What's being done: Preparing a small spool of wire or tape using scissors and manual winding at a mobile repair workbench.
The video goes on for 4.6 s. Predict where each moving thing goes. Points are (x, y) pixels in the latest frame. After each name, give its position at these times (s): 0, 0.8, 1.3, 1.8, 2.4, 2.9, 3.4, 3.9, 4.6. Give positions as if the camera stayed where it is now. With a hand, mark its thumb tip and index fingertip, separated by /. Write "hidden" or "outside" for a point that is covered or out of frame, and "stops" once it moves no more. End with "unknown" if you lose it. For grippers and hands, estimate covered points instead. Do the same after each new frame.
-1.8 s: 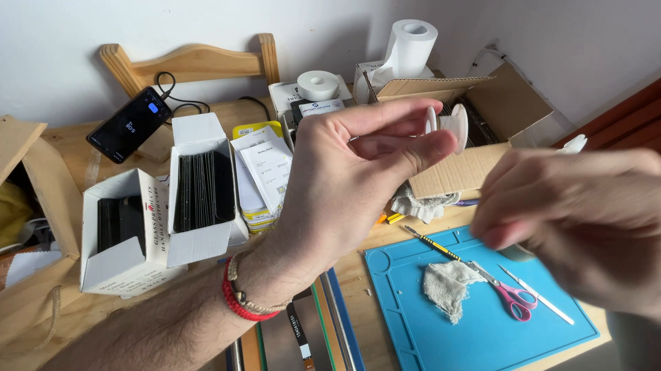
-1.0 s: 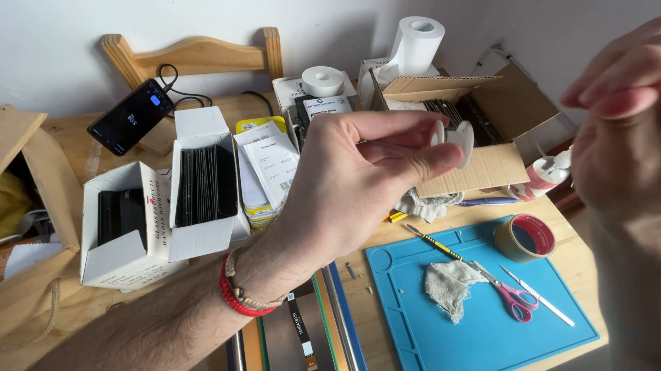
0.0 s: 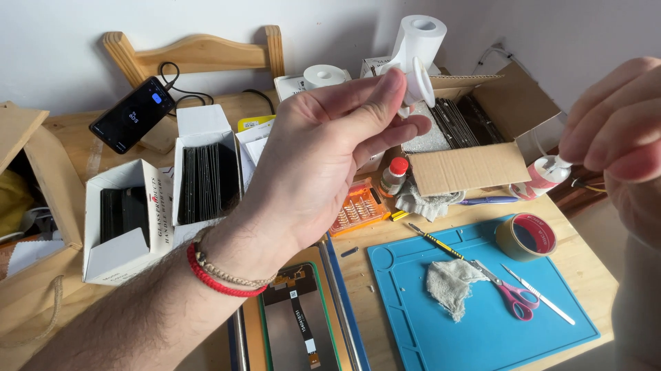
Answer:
small white spool of thin wire: (411, 83) (469, 118) (484, 128) (477, 131) (479, 143) (488, 169) (461, 137) (468, 140) (471, 155)
left hand: (394, 88)/(411, 85) (483, 134)/(466, 96) (487, 147)/(479, 102) (484, 146)/(477, 117) (480, 151)/(475, 115) (489, 176)/(485, 144) (460, 142)/(460, 126) (476, 148)/(463, 126) (467, 153)/(476, 164)
right hand: (646, 178)/(595, 165) (610, 186)/(579, 194) (504, 98)/(511, 102) (513, 207)/(503, 215) (494, 109)/(491, 115) (539, 83)/(537, 87) (479, 177)/(469, 180) (505, 153)/(495, 176) (514, 118)/(516, 153)

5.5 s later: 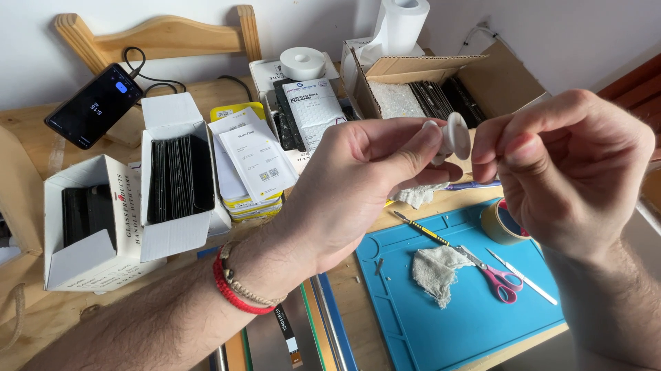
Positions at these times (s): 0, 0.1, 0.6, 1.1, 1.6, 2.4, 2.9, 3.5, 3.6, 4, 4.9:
small white spool of thin wire: (449, 138) (441, 131) (441, 131) (458, 157) (458, 145) (444, 126) (465, 153) (436, 162) (436, 162) (444, 167) (449, 150)
left hand: (440, 133)/(467, 131) (430, 128)/(453, 126) (432, 128)/(453, 130) (453, 154)/(474, 148) (455, 138)/(473, 152) (438, 125)/(455, 115) (468, 155)/(472, 156) (439, 156)/(444, 164) (440, 154)/(442, 172) (451, 164)/(449, 162) (445, 146)/(463, 144)
right hand: (516, 141)/(518, 150) (513, 155)/(512, 161) (503, 149)/(504, 162) (510, 112)/(514, 127) (477, 103)/(477, 117) (471, 135)/(451, 123) (503, 148)/(487, 73) unknown

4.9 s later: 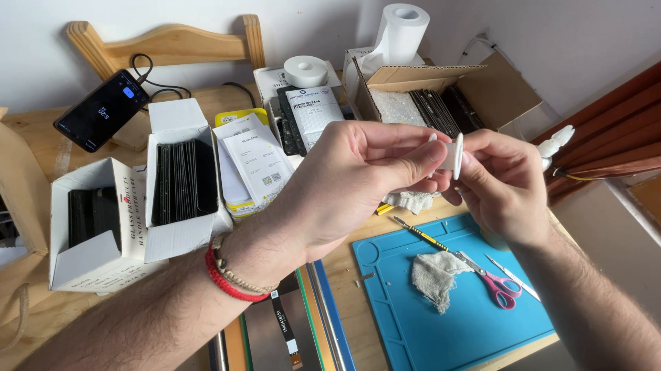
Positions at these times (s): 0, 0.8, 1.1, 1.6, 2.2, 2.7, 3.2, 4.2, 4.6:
small white spool of thin wire: (447, 156) (447, 158) (448, 174) (446, 171) (437, 152) (451, 164) (442, 169) (426, 150) (426, 151)
left hand: (444, 152)/(461, 151) (444, 155)/(455, 148) (453, 174)/(456, 181) (447, 169)/(459, 167) (441, 153)/(445, 140) (456, 162)/(460, 158) (448, 171)/(443, 152) (426, 152)/(431, 141) (418, 147)/(433, 138)
right hand: (460, 158)/(445, 158) (487, 261)/(495, 260) (458, 189)/(452, 166) (450, 150)/(442, 146) (455, 204)/(460, 205) (449, 153)/(443, 141) (445, 208)/(453, 198) (435, 190)/(437, 186) (459, 169)/(446, 175)

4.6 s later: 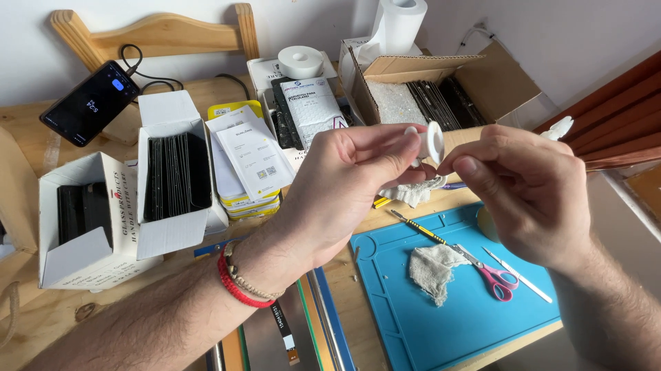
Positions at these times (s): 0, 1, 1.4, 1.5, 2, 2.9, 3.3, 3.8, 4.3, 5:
small white spool of thin wire: (426, 143) (429, 151) (424, 143) (426, 143) (425, 144) (427, 147) (438, 159) (434, 156) (439, 157) (436, 164)
left hand: (417, 139)/(433, 130) (422, 149)/(435, 136) (417, 141)/(429, 132) (418, 140)/(431, 132) (417, 141)/(430, 133) (419, 144)/(432, 138) (437, 153)/(454, 160) (423, 147)/(444, 156) (433, 146)/(447, 163) (432, 152)/(437, 186)
right hand: (460, 161)/(446, 168) (462, 162)/(452, 169) (449, 183)/(436, 191) (449, 183)/(438, 190) (451, 182)/(436, 187) (460, 180)/(442, 181) (483, 156)/(461, 170) (484, 178)/(463, 187) (506, 169)/(488, 181) (512, 147)/(497, 156)

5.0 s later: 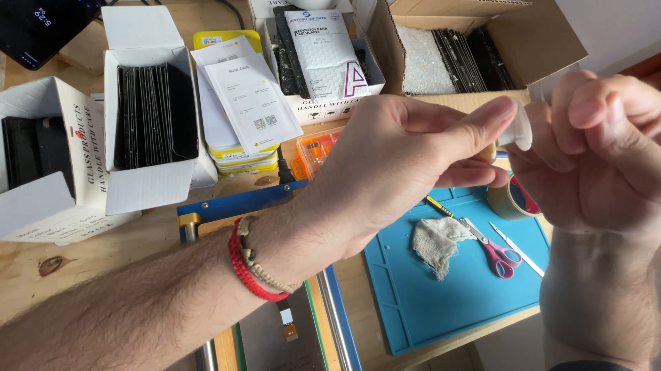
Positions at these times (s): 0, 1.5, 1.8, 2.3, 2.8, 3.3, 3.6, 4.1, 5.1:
small white spool of thin wire: (510, 127) (487, 131) (487, 127) (495, 150) (494, 181) (491, 182) (492, 186) (501, 170) (471, 152)
left hand: (513, 109)/(501, 157) (496, 129)/(496, 140) (499, 123)/(497, 126) (509, 152)/(502, 160) (513, 184)/(497, 190) (511, 181)/(488, 200) (509, 191)/(492, 165) (514, 169)/(523, 145) (480, 151)/(486, 140)
right hand: (599, 113)/(576, 124) (549, 111)/(529, 121) (527, 119)/(500, 129) (604, 177)/(598, 97) (629, 99)/(597, 120) (636, 95)/(578, 109) (526, 84)/(507, 103) (488, 160)/(457, 165) (468, 178)/(452, 175)

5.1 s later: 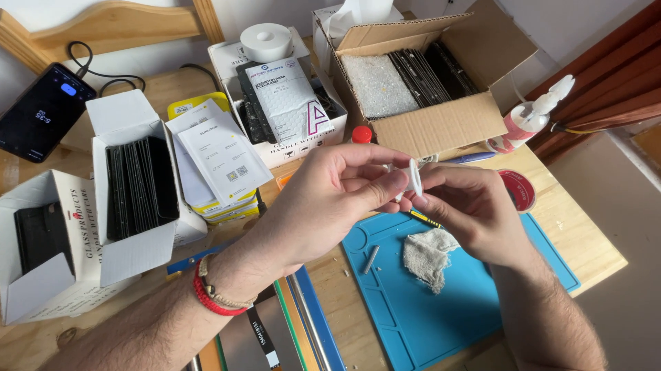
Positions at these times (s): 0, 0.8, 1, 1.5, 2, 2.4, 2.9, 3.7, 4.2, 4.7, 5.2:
small white spool of thin wire: (406, 179) (416, 190) (423, 191) (410, 169) (397, 132) (382, 116) (401, 149) (390, 156) (392, 162) (411, 194) (407, 200)
left hand: (410, 180)/(421, 165) (424, 202)/(429, 179) (435, 200)/(436, 177) (421, 169)/(420, 155) (401, 135)/(405, 107) (389, 124)/(395, 88) (411, 168)/(415, 127) (398, 167)/(406, 125) (399, 159)/(404, 131) (425, 199)/(431, 186) (415, 205)/(397, 162)
right hand: (415, 201)/(403, 199) (445, 203)/(440, 208) (464, 202)/(451, 202) (426, 241)/(402, 224) (451, 224)/(436, 232) (435, 231)/(415, 234) (471, 140)/(440, 145) (424, 167)/(417, 186) (428, 210)/(411, 213) (438, 155)/(439, 161) (418, 160)/(416, 161)

